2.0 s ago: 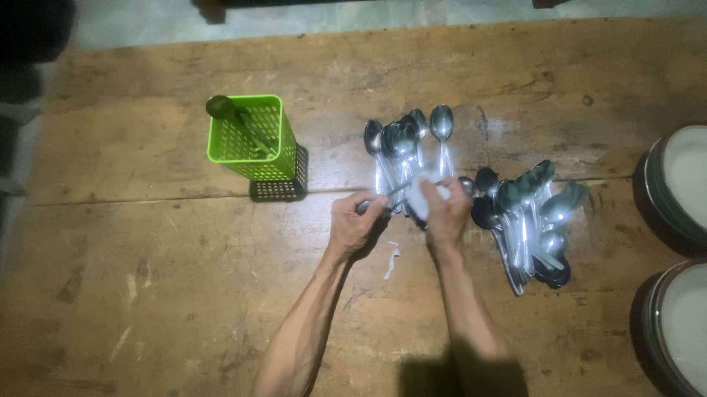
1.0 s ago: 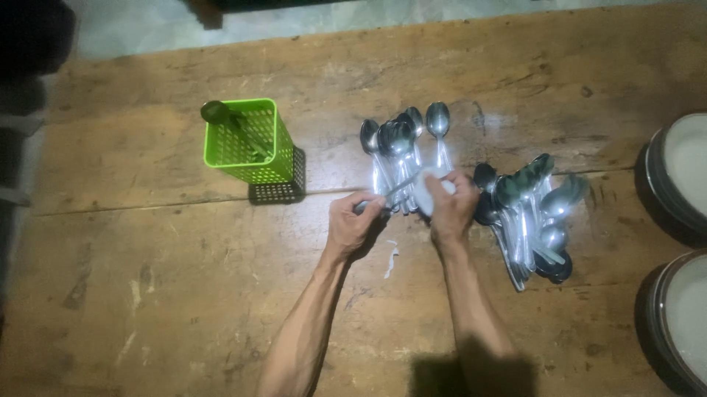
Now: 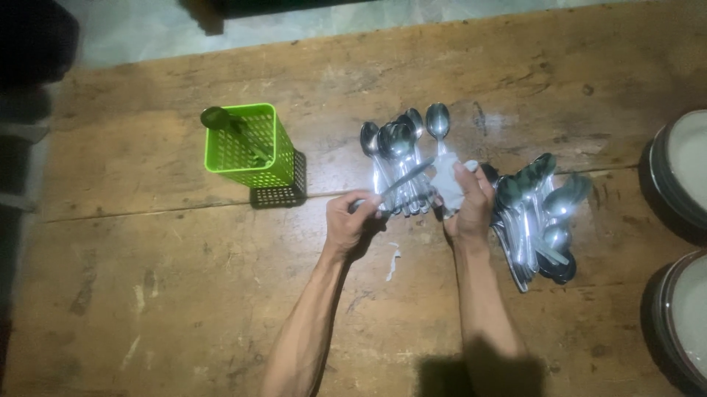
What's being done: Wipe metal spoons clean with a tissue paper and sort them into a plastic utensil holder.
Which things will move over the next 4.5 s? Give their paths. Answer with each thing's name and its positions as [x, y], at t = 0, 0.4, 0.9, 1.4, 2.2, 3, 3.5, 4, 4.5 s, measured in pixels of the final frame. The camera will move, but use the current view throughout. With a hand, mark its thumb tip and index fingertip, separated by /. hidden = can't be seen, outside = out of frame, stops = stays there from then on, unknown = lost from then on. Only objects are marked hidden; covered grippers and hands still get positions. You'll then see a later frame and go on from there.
white tissue paper: [447, 181] [440, 185] [438, 185] [437, 187] [434, 189] [441, 174] [427, 184] [429, 186] [431, 189]
right hand: [454, 170]/[451, 166] [454, 168]/[443, 167] [452, 169]/[441, 166] [450, 170]/[438, 164] [447, 168]/[438, 162] [436, 172]/[438, 170] [414, 179]/[415, 175] [417, 179]/[419, 176] [420, 180]/[423, 181]

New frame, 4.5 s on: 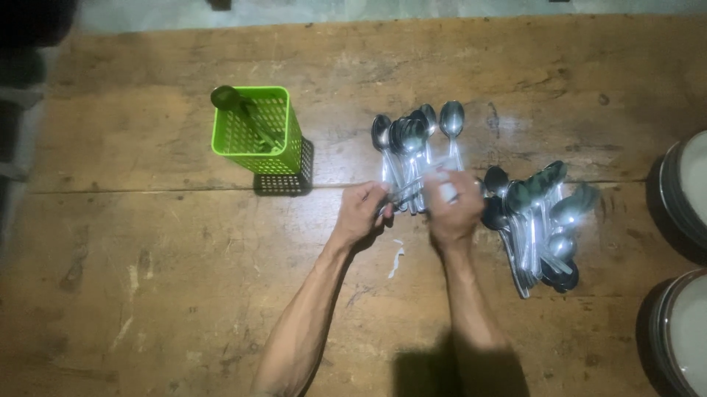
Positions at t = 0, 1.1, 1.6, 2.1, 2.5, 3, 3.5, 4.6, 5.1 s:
white tissue paper: [442, 186] [465, 173] [437, 185] [438, 181] [442, 174] [445, 173] stops
metal spoon: [407, 190] [412, 183] [403, 177] [328, 159] [214, 116] [232, 107] [239, 107] [233, 126] [235, 125]
left hand: [389, 184]/[390, 209] [385, 184]/[388, 207] [382, 182]/[385, 201] [338, 167]/[345, 156] [186, 106]/[189, 103] [215, 105]/[217, 97] [227, 94]/[211, 84] [211, 116]/[198, 99] [212, 112]/[199, 95]
right hand: [432, 176]/[434, 178] [463, 168]/[462, 170] [427, 177]/[432, 173] [424, 176]/[428, 174] [431, 171]/[435, 171] [432, 170]/[439, 166] stops

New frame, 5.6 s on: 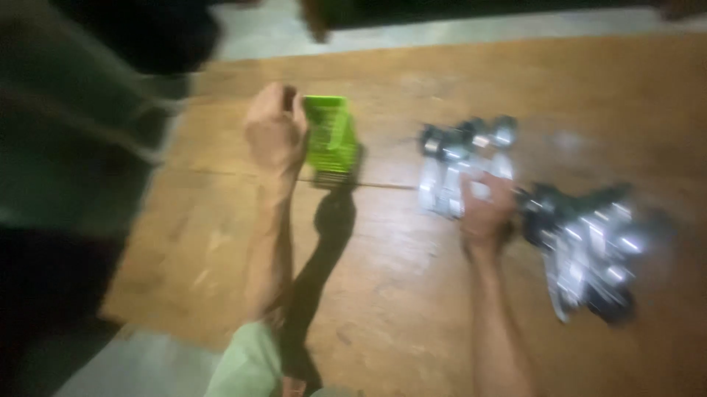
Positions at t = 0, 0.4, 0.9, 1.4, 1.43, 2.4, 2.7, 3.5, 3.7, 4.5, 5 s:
white tissue paper: [479, 186] [484, 186] [491, 185] [481, 187] [481, 188] [462, 193] [466, 187] [446, 177] [436, 184] [451, 195] [463, 190]
metal spoon: hidden hidden hidden [557, 205] [558, 203] [446, 217] [445, 212] [431, 197] [433, 200] stops
left hand: [300, 95]/[293, 96] [512, 195]/[505, 185] [562, 199]/[563, 189] [554, 175]/[551, 177] [554, 173]/[550, 174] [442, 170]/[444, 162] [445, 199]/[447, 197] [428, 203]/[428, 203] [429, 206]/[432, 208] stops
right hand: [467, 180]/[477, 180] [489, 196]/[477, 184] [469, 178]/[474, 168] [477, 192]/[480, 186] [476, 191]/[479, 186] [452, 184]/[450, 184] [458, 177]/[457, 178] [450, 185]/[447, 172] [440, 192]/[439, 181] [449, 191]/[450, 183] [455, 185]/[456, 182]

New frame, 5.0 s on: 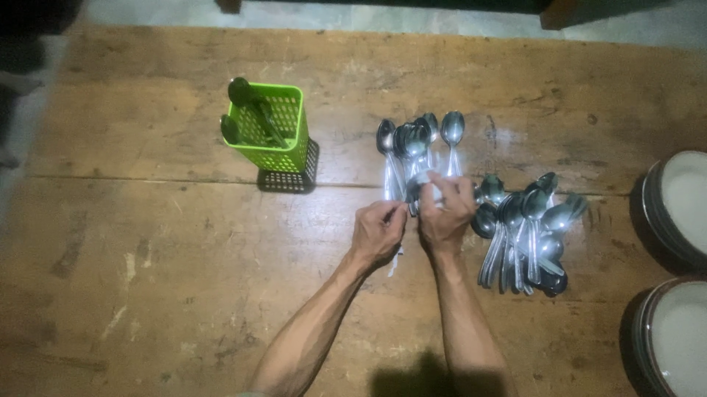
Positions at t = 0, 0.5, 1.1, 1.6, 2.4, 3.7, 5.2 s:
white tissue paper: [431, 187] [432, 189] [454, 182] [443, 180] [445, 185] [414, 209] [401, 212]
metal spoon: [410, 202] [411, 203] [406, 201] [410, 213] [413, 212] [400, 206] [389, 212]
left hand: [403, 207]/[404, 207] [405, 208]/[407, 206] [403, 208]/[402, 199] [407, 210]/[414, 209] [410, 213]/[415, 216] [397, 199]/[393, 178] [381, 189]/[383, 203]
right hand: [422, 183]/[424, 180] [424, 186]/[422, 180] [455, 179]/[457, 172] [438, 179]/[435, 173] [438, 186]/[436, 180] [406, 192]/[397, 196] [390, 208]/[385, 209]

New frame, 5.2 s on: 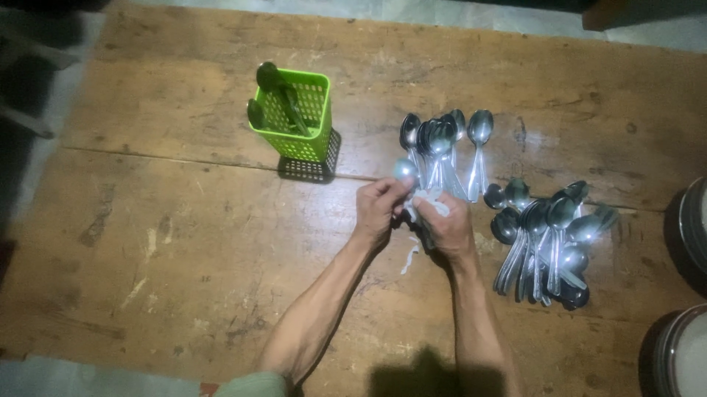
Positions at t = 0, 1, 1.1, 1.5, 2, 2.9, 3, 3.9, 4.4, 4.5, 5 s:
white tissue paper: [426, 205] [413, 210] [414, 212] [423, 201] [422, 210] [440, 198] [440, 199] [441, 197] [444, 195] [444, 194] [483, 192]
metal spoon: [414, 204] [393, 185] [391, 182] [386, 176] [383, 176] [263, 98] [278, 96] [282, 97] [281, 96] [281, 91] [282, 91]
left hand: [407, 180]/[408, 195] [381, 165]/[385, 177] [381, 163]/[385, 172] [362, 156]/[370, 166] [354, 153]/[360, 166] [239, 99]/[262, 108] [260, 87]/[272, 97] [272, 94]/[270, 94] [274, 94]/[268, 89] [271, 88]/[272, 83] [467, 158]/[458, 156]
right hand: [415, 200]/[410, 202] [408, 204]/[403, 204] [408, 205]/[404, 205] [431, 191]/[421, 196] [413, 203]/[410, 194] [437, 187]/[440, 173] [437, 187]/[440, 174] [436, 184]/[439, 172] [438, 184]/[441, 172] [437, 184]/[439, 173] [489, 180]/[491, 171]

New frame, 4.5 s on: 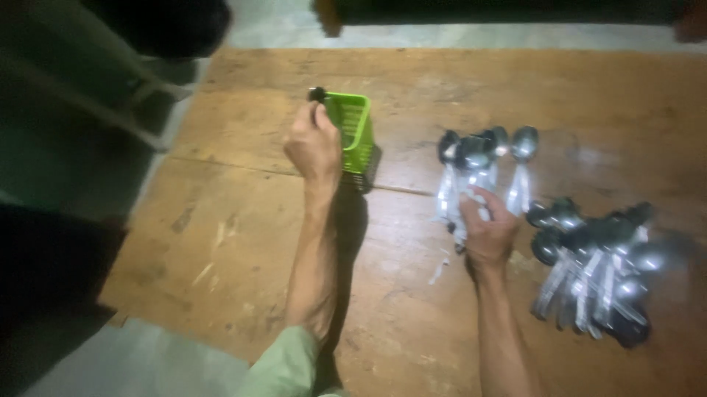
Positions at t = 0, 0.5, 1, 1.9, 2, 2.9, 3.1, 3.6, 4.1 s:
white tissue paper: [472, 210] [513, 211] [482, 211] [503, 202] [499, 199] [512, 192] [499, 183] [458, 195] [481, 190]
metal spoon: hidden hidden hidden [610, 245] [605, 235] [454, 180] [450, 190] [447, 204] [457, 206]
left hand: [319, 111]/[320, 107] [496, 175]/[488, 174] [601, 275]/[588, 277] [609, 249]/[588, 261] [601, 243]/[582, 257] [438, 203]/[443, 204] [440, 205]/[444, 207] [440, 208]/[440, 211] [449, 213]/[448, 215]
right hand: [464, 199]/[469, 189] [519, 198]/[524, 191] [477, 200]/[479, 189] [496, 194]/[500, 183] [491, 193]/[499, 182] [521, 195]/[517, 187] [507, 190]/[527, 174] [451, 204]/[455, 194] [478, 192]/[493, 184]

